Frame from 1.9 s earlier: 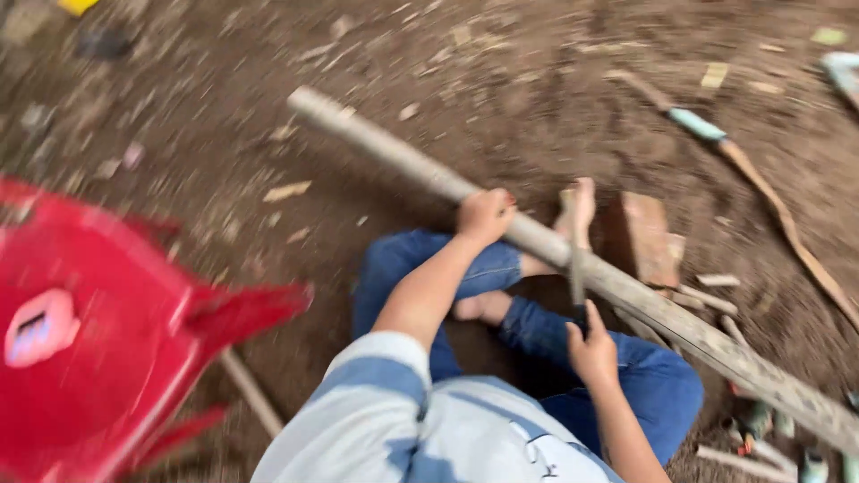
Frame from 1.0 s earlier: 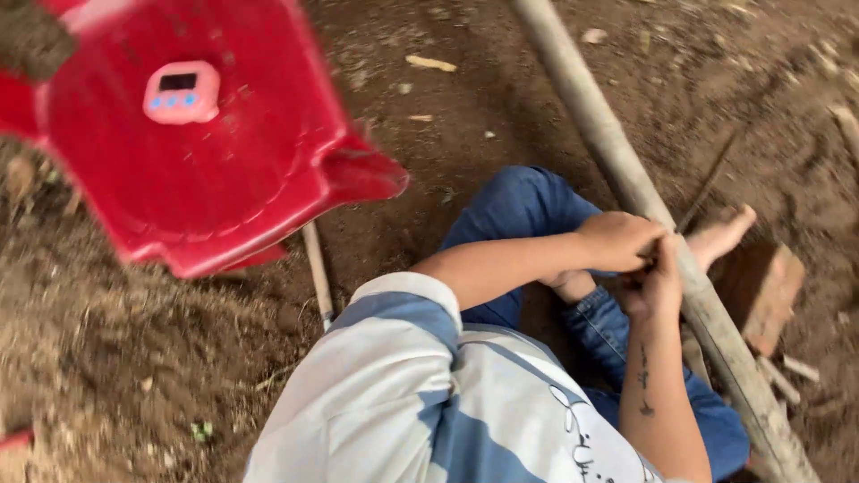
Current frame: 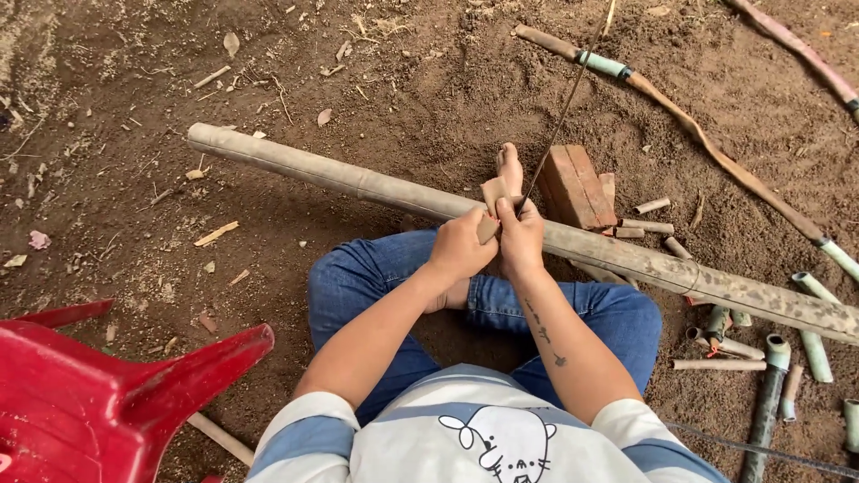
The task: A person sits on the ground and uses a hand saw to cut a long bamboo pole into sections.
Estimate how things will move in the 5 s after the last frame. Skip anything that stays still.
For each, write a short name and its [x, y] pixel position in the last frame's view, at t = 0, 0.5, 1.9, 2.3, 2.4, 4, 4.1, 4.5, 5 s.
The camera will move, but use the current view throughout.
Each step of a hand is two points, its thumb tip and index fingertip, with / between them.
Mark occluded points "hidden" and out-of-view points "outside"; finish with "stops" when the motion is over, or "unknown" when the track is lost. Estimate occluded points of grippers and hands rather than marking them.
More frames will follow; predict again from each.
long bamboo pole: [544, 236] [544, 236] [544, 236] [544, 236] [544, 236] [586, 200] [585, 189] [582, 149] [582, 149]
hand saw blade with taped handle: [554, 137] [660, 182] hidden hidden hidden [688, 235] [696, 239] [687, 207] [662, 215]
small flat tan hose piece with red end: [487, 228] [505, 292] [504, 185] stops
flat reddish-brown hose piece: [494, 193] [634, 178] hidden hidden hidden [709, 272] stops
left hand: [495, 238]/[484, 232] [515, 303]/[500, 291] [14, 362]/outside [2, 369]/outside [13, 365]/outside [265, 116]/[255, 143] unknown
right hand: [505, 196]/[506, 204] [635, 182]/[637, 191] [574, 174]/[566, 163] [589, 167]/[582, 160] [584, 183]/[578, 163] [606, 299]/[604, 303] [612, 301]/[606, 307] [618, 240]/[608, 245] [622, 264]/[618, 261]

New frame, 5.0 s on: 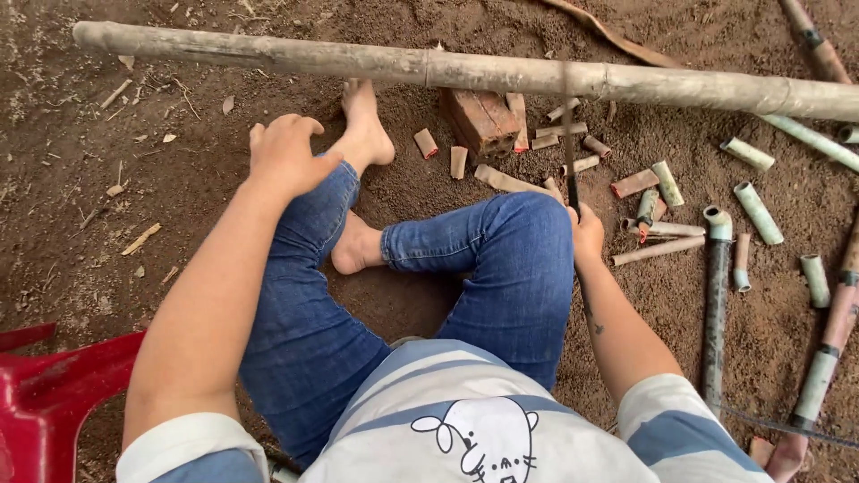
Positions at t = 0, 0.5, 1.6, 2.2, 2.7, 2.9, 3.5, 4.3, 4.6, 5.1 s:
hand saw blade with taped handle: [569, 141] [559, 126] [548, 130] stops
left hand: [337, 156]/[318, 134] [307, 173]/[290, 176] [281, 105]/[260, 93] [363, 231]/[349, 229] [369, 226]/[363, 228] [368, 223]/[365, 225] [370, 225]/[367, 229] [360, 219]/[359, 231] [358, 219]/[354, 231] [371, 212]/[366, 217]
right hand: [568, 207]/[567, 205] [554, 190]/[559, 191] [610, 278]/[651, 292] [620, 216]/[677, 228] [423, 178]/[429, 162] [439, 191]/[440, 190] [442, 194]/[439, 192] [443, 195]/[441, 191] [443, 194]/[439, 190] [453, 194]/[456, 198]

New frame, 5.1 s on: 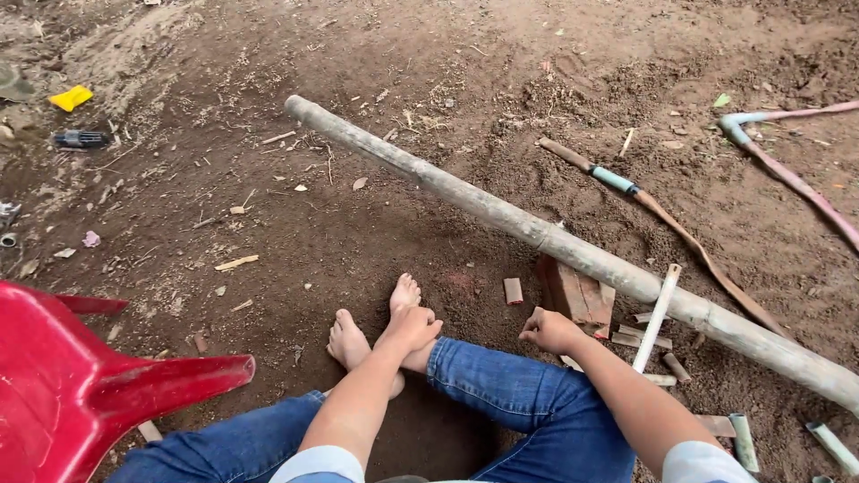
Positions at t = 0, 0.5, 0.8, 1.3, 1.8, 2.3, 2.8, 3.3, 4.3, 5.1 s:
long bamboo pole: [591, 262] [591, 262] [591, 262] [591, 262] [591, 262] [591, 262] [591, 262] [591, 262] [474, 157] [593, 266]
left hand: [443, 324]/[435, 325] [440, 334]/[433, 335] [442, 333]/[434, 335] [441, 331]/[434, 335] [340, 324]/[339, 330] [339, 331]/[331, 342] [339, 323]/[329, 335] [330, 324]/[320, 335] outside [339, 322]/[322, 337]
right hand: [525, 335]/[525, 339] [520, 336]/[521, 336] [520, 336]/[521, 335] [519, 335]/[518, 330] [515, 335]/[514, 325] [510, 337]/[510, 328] [510, 337]/[510, 328] [505, 334]/[506, 323] [519, 194]/[520, 183] [519, 273]/[532, 236]

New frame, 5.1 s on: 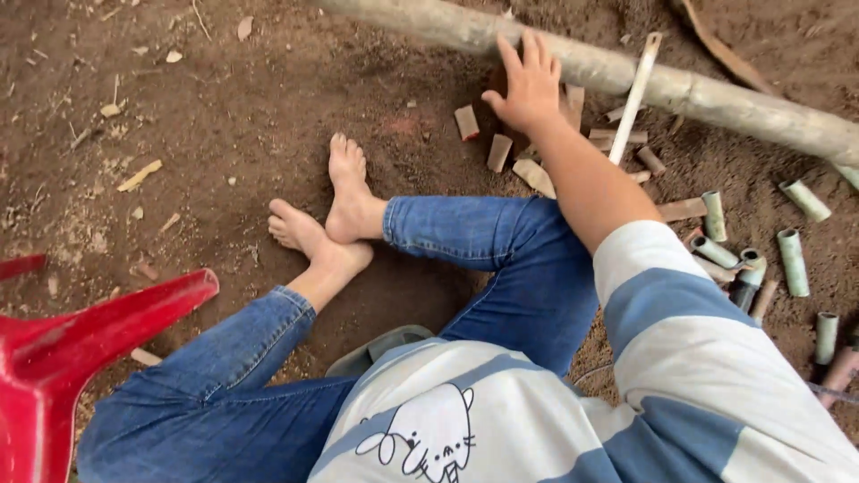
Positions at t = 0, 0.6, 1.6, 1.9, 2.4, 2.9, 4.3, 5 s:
long bamboo pole: [584, 64] [580, 65] [581, 70] [581, 70] [581, 70] [581, 70] [565, 94] [562, 138]
short pale blue pipe piece: [793, 262] [793, 262] [793, 262] [793, 262] [793, 262] [793, 262] [770, 299] [802, 300]
left hand: [278, 201]/[271, 218] [264, 209]/[263, 224] [358, 55]/[340, 62] [441, 96]/[429, 95] [469, 128]/[457, 124] [300, 176]/[305, 181] [372, 84]/[386, 39] [389, 124]/[393, 87]
right hand: [489, 94]/[503, 35] [517, 66]/[545, 17] [547, 161]/[554, 142] [586, 183]/[591, 165] [674, 321]/[695, 316] [721, 340]/[750, 350] [753, 311]/[783, 318] [783, 298]/[796, 306]

